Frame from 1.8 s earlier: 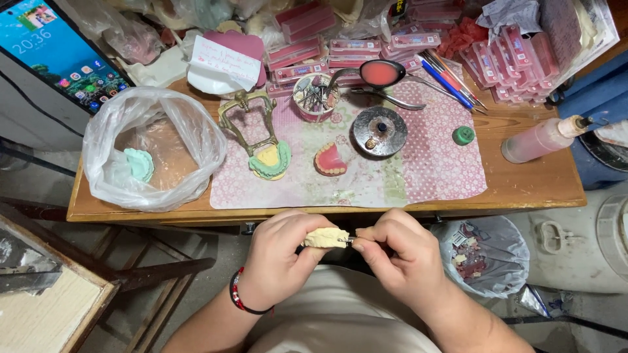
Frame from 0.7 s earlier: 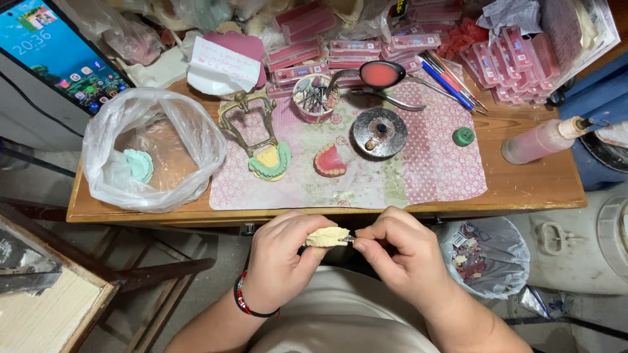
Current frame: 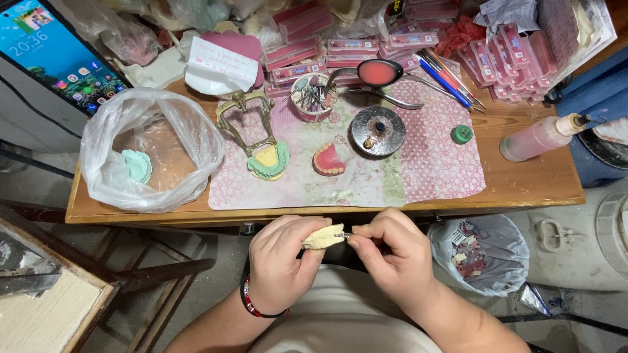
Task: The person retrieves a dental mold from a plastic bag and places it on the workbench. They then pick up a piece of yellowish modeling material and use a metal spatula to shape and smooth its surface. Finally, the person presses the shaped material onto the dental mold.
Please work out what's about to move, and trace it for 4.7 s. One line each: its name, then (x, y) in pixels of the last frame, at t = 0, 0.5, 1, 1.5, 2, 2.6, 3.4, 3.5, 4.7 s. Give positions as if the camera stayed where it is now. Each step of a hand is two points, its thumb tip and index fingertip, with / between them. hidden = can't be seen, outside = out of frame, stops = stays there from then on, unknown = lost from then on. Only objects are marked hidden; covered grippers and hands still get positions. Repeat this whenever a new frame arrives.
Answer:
left hand: (322, 239)/(325, 225) (303, 235)/(316, 224) (300, 231)/(312, 225) (326, 236)/(311, 226) (330, 239)/(314, 231) (330, 236)/(322, 221) (324, 241)/(328, 225) (327, 242)/(329, 227) (331, 241)/(330, 227)

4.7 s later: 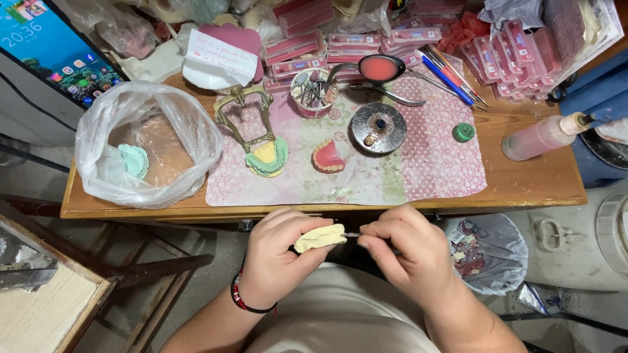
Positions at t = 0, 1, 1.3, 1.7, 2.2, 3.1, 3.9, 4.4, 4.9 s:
pale yellow dental cast: (321, 237) (321, 241) (322, 240) (324, 241) (322, 229) (337, 230) (332, 229) (334, 232) (332, 236)
left hand: (330, 240)/(329, 226) (337, 248)/(332, 231) (329, 242)/(334, 226) (336, 246)/(336, 230) (329, 237)/(331, 211) (340, 263)/(341, 199) (334, 260)/(332, 201) (336, 265)/(329, 207) (333, 265)/(330, 210)
right hand: (364, 237)/(366, 229) (360, 236)/(365, 229) (356, 241)/(360, 235) (355, 240)/(358, 234) (367, 229)/(363, 225) (348, 244)/(351, 249) (363, 244)/(367, 238) (360, 245)/(362, 241) (358, 246)/(361, 239)

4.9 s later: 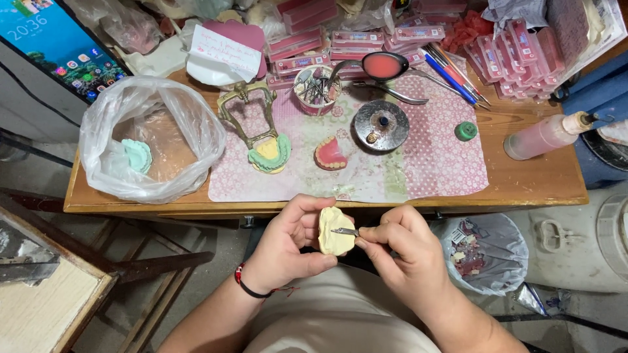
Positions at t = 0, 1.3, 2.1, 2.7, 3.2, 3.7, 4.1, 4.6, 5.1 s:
pale yellow dental cast: (336, 231) (328, 243) (330, 235) (327, 231) (322, 227) (322, 219) (315, 217) (318, 217) (322, 218)
thin metal spatula: (350, 232) (354, 229) (354, 229) (355, 222) (363, 218) (366, 226) (352, 233) stops
left hand: (336, 261)/(333, 206) (324, 252)/(338, 221) (327, 251)/(341, 206) (326, 245)/(335, 202) (309, 231)/(337, 201) (317, 253)/(316, 194) (333, 248)/(296, 208) (336, 248)/(299, 213) (336, 252)/(306, 206)
right hand: (361, 242)/(364, 235) (365, 235)/(364, 227) (365, 234)/(366, 226) (368, 229)/(370, 228) (373, 225)/(376, 219) (377, 233)/(381, 229) (363, 238)/(370, 238) (362, 237)/(368, 240) (359, 240)/(368, 244)

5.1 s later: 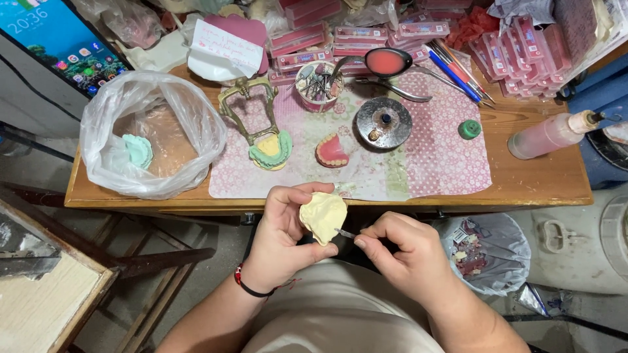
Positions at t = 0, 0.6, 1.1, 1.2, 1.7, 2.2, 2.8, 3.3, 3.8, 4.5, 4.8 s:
pale yellow dental cast: (323, 217) (319, 212) (319, 212) (320, 213) (326, 221) (325, 216) (321, 215) (323, 218) (319, 220) (320, 230) (317, 218)
thin metal spatula: (348, 234) (359, 218) (355, 221) (361, 215) (354, 226) (354, 222) (351, 225) (351, 221) (354, 214) (351, 232) (358, 226)
left hand: (336, 250)/(307, 204) (332, 240)/(304, 202) (328, 240)/(305, 201) (326, 242)/(309, 195) (328, 253)/(321, 191) (328, 245)/(320, 187) (321, 243)/(317, 185) (323, 241)/(324, 192) (317, 238)/(326, 195) (312, 236)/(333, 204) (309, 237)/(320, 192)
right hand: (360, 239)/(369, 243) (370, 223)/(375, 228) (366, 229)/(370, 225) (373, 223)/(374, 215) (367, 230)/(366, 221) (367, 226)/(368, 218) (363, 229)/(365, 219) (365, 225)/(369, 216) (366, 214)/(364, 214) (362, 234)/(366, 223) (373, 229)/(377, 221)

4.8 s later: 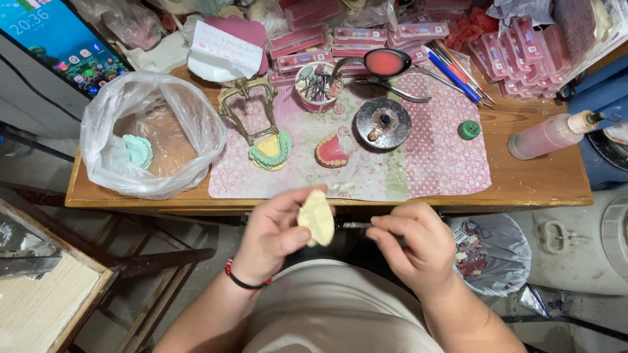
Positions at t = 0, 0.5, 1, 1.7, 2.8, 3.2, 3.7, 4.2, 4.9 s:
thin metal spatula: (358, 226) (347, 226) (349, 223) (350, 212) (351, 222) (349, 223) (347, 226) (348, 219) (350, 218)
left hand: (309, 236)/(320, 192) (325, 243)/(325, 188) (330, 239)/(321, 197) (332, 239)/(322, 199) (333, 238)/(321, 191) (335, 244)/(336, 193) (331, 246)/(338, 201) (330, 242)/(330, 195) (344, 240)/(336, 192)
right hand: (373, 228)/(377, 221) (355, 228)/(360, 226) (360, 227)/(364, 225) (364, 217)/(368, 216) (362, 229)/(367, 222) (360, 229)/(365, 221) (356, 229)/(362, 223) (358, 224)/(365, 218) (362, 224)/(366, 223)

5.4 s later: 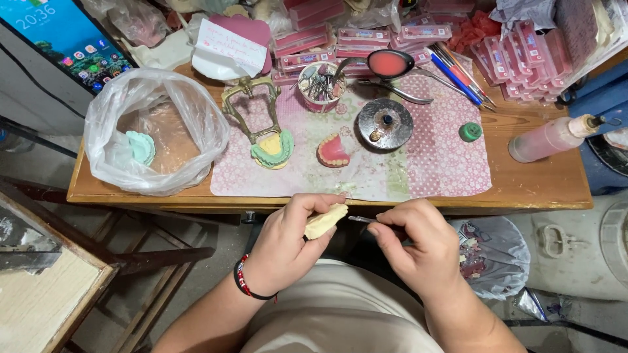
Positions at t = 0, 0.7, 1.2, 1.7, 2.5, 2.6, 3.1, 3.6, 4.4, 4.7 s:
pale yellow dental cast: (326, 221) (333, 224) (332, 229) (333, 232) (337, 231) (337, 233) (333, 230) (336, 232) (295, 201) (292, 189)
thin metal spatula: (363, 220) (374, 219) (368, 235) (363, 240) (363, 232) (363, 232) (359, 235) (361, 231) (436, 167) (456, 178)
left hand: (332, 227)/(323, 210) (333, 222)/(335, 211) (333, 228)/(339, 215) (331, 227)/(341, 218) (338, 235)/(344, 219) (338, 235)/(343, 222) (326, 226)/(338, 218) (334, 231)/(340, 220) (297, 206)/(294, 169) (300, 215)/(289, 157)
right hand: (374, 224)/(381, 223) (382, 223)/(390, 219) (378, 238)/(389, 235) (368, 243)/(381, 242) (370, 234)/(384, 240) (370, 235)/(386, 241) (365, 238)/(377, 237) (367, 232)/(377, 235) (440, 170)/(448, 167) (347, 178)/(337, 172)

